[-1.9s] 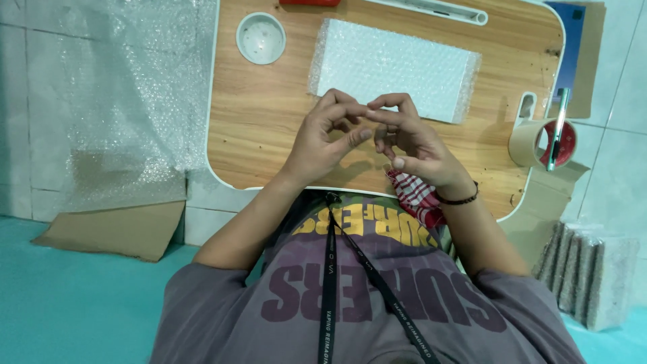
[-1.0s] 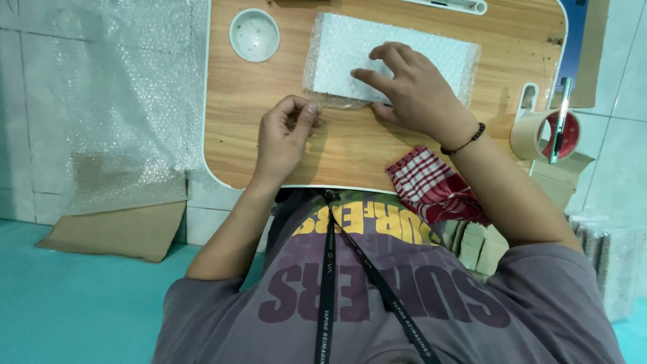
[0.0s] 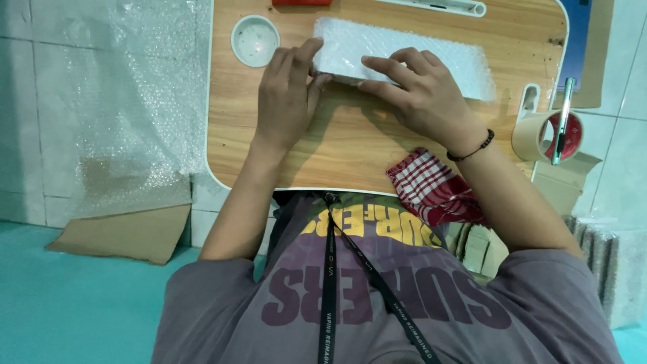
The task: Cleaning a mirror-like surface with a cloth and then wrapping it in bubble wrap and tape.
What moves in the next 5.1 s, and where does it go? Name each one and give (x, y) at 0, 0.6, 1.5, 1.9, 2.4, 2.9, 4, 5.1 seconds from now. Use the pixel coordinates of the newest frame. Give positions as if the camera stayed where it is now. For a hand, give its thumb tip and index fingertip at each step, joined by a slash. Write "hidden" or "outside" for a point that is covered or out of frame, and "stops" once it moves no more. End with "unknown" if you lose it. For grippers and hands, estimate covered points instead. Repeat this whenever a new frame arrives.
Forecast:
bubble-wrapped flat panel: (402, 61) (415, 61) (417, 70) (417, 71) (418, 78) (427, 89) (403, 107) (400, 80)
left hand: (328, 72)/(314, 37) (334, 66)/(345, 33) (373, 49)/(373, 60) (372, 43)/(371, 57) (370, 48)/(361, 68) (371, 61)/(344, 73) (357, 89)/(361, 60) (339, 98)/(334, 67)
right hand: (373, 92)/(364, 79) (373, 71)/(376, 60) (396, 50)/(395, 35) (393, 54)/(390, 40) (385, 57)/(389, 50) (370, 47)/(400, 57) (418, 68)/(416, 59) (427, 107)/(431, 96)

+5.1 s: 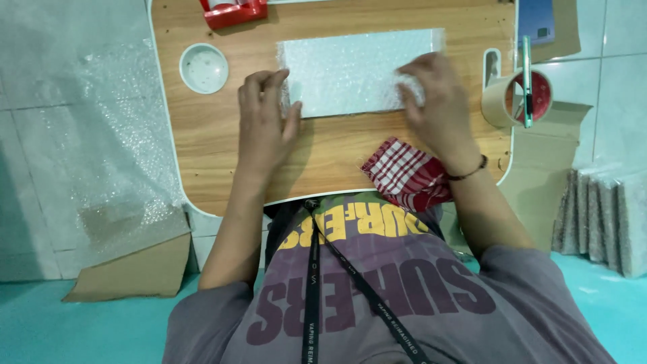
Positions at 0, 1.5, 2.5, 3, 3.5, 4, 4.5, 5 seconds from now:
red tape dispenser: (234, 12) (234, 12) (483, 32) (478, 40) stops
left hand: (301, 104)/(289, 74) (246, 99)/(242, 128) (481, 16)/(492, 13) (375, 121)/(378, 109) (276, 156)/(288, 185) (413, 262)/(423, 245) (409, 270)/(412, 247) (407, 286)/(402, 259)
right hand: (392, 94)/(394, 82) (433, 208)/(426, 200) (450, 166)/(458, 164) (398, 173)/(402, 184) (369, 183)/(362, 186) (391, 228)/(382, 204) (402, 226)/(396, 215) (392, 237)/(383, 215)

